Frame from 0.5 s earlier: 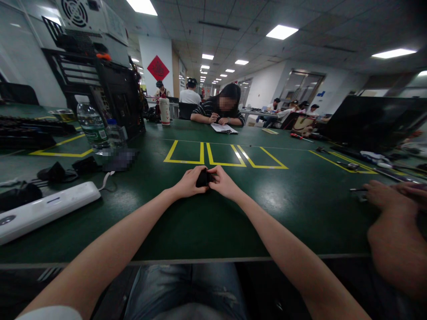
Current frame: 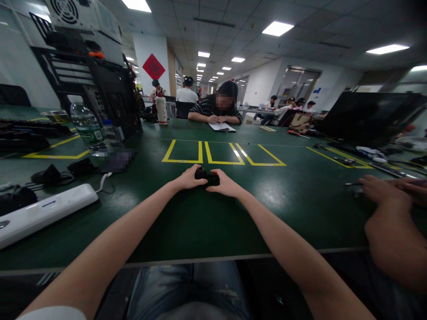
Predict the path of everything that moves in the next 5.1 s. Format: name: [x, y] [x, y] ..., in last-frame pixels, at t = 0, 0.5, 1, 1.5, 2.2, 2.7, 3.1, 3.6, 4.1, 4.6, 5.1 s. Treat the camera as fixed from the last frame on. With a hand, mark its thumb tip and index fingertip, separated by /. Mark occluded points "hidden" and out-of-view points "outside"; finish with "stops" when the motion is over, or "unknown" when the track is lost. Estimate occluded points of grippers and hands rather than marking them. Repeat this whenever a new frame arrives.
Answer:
black computer mouse: [201, 174] [202, 175] [130, 209] [90, 217] [210, 171] [202, 182] stops
black computer mouse: [213, 180] [214, 178] [147, 205] [106, 218] hidden hidden hidden hidden hidden hidden hidden
left hand: [207, 181]/[203, 169] [207, 185]/[205, 171] [137, 221]/[145, 196] [100, 232]/[107, 203] [215, 183]/[216, 163] [209, 194]/[212, 171] [206, 192]/[210, 172] [206, 193]/[210, 171] [207, 193]/[208, 167] [204, 192]/[208, 172] [205, 192]/[208, 174]
right hand: [209, 190]/[210, 172] [210, 184]/[210, 171] [132, 215]/[138, 202] [89, 224]/[104, 209] [214, 174]/[214, 167] [209, 188]/[210, 176] [208, 182]/[209, 177] [207, 183]/[207, 177] stops

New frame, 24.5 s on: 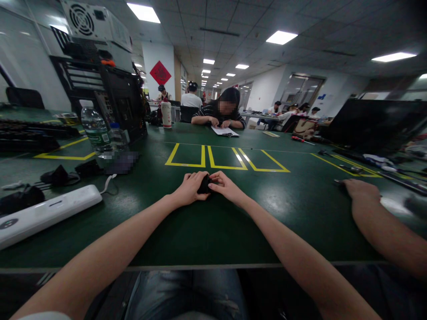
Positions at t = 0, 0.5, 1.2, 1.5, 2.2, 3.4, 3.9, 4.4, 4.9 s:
black computer mouse: [204, 184] [204, 184] [204, 184] [204, 184] [204, 184] [203, 180] [202, 183] [152, 214] [64, 238]
black computer mouse: hidden hidden hidden hidden hidden [218, 187] [216, 187] [166, 213] [84, 243]
left hand: [208, 195]/[210, 176] [208, 195]/[211, 177] [208, 195]/[210, 177] [209, 195]/[211, 177] [208, 195]/[210, 177] [210, 186]/[206, 174] [208, 193]/[206, 178] [157, 229]/[165, 202] [74, 251]/[86, 216]
right hand: [210, 186]/[210, 179] [211, 186]/[211, 180] [211, 187]/[211, 180] [210, 186]/[210, 178] [210, 185]/[211, 180] [213, 196]/[214, 183] [211, 195]/[211, 184] [155, 223]/[160, 207] [63, 248]/[82, 226]

